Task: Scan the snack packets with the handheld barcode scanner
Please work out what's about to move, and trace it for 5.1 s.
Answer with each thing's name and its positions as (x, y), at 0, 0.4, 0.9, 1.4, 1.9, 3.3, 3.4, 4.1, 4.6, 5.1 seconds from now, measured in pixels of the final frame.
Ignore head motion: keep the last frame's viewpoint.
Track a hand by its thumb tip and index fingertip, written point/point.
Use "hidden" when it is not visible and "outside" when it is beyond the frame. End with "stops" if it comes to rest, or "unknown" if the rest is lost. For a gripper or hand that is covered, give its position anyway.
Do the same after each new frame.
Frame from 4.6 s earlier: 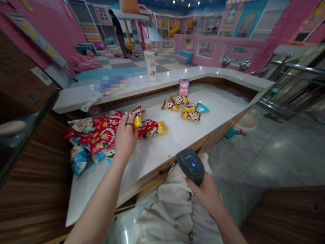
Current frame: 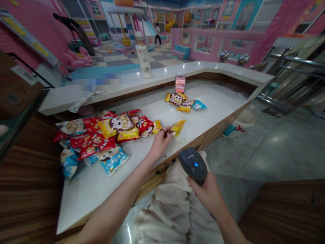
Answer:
dark gray handheld barcode scanner: (193, 165) (185, 167) (176, 170) (176, 170) (179, 169) (190, 159) (189, 161) (180, 166) stops
yellow cartoon snack packet: (175, 128) (162, 138) (159, 138) (159, 138) (99, 111) (97, 125) stops
yellow cartoon snack packet: (176, 99) (176, 99) (176, 99) (176, 99) (176, 99) (171, 111) (169, 115) (162, 135) (163, 136) (160, 135)
left hand: (173, 134)/(173, 130) (157, 137)/(161, 137) (157, 139)/(157, 135) (157, 139)/(157, 135) (106, 122)/(96, 107) (173, 115)/(171, 110) (172, 119)/(170, 113) (155, 139)/(161, 135) (154, 139)/(163, 135) (156, 138)/(159, 135)
right hand: (188, 177)/(187, 174) (181, 181)/(179, 179) (174, 185)/(171, 178) (175, 184)/(172, 176) (177, 183)/(176, 183) (188, 170)/(185, 167) (187, 172)/(184, 168) (177, 179)/(174, 177) (176, 180)/(173, 176) (175, 180)/(172, 174)

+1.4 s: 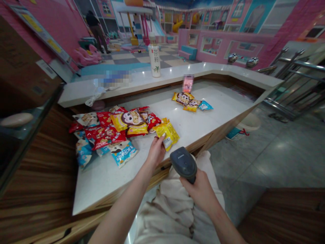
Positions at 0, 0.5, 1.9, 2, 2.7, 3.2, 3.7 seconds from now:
dark gray handheld barcode scanner: (184, 164) (187, 164) (196, 156) (196, 157) (188, 161) stops
yellow cartoon snack packet: (167, 134) (114, 105) (110, 118) stops
yellow cartoon snack packet: (183, 98) (183, 98) (178, 110) (177, 113) (171, 131) (172, 132) (169, 131)
left hand: (166, 134)/(165, 131) (121, 115)/(113, 101) (180, 113)/(178, 108) (180, 117)/(178, 111) (163, 135)/(169, 131) (163, 135)/(171, 132) (165, 134)/(167, 132)
right hand: (182, 177)/(179, 170) (185, 176)/(183, 176) (194, 166)/(192, 162) (194, 168)/(191, 164) (185, 172)/(182, 170) (184, 173)/(181, 169) (183, 173)/(180, 168)

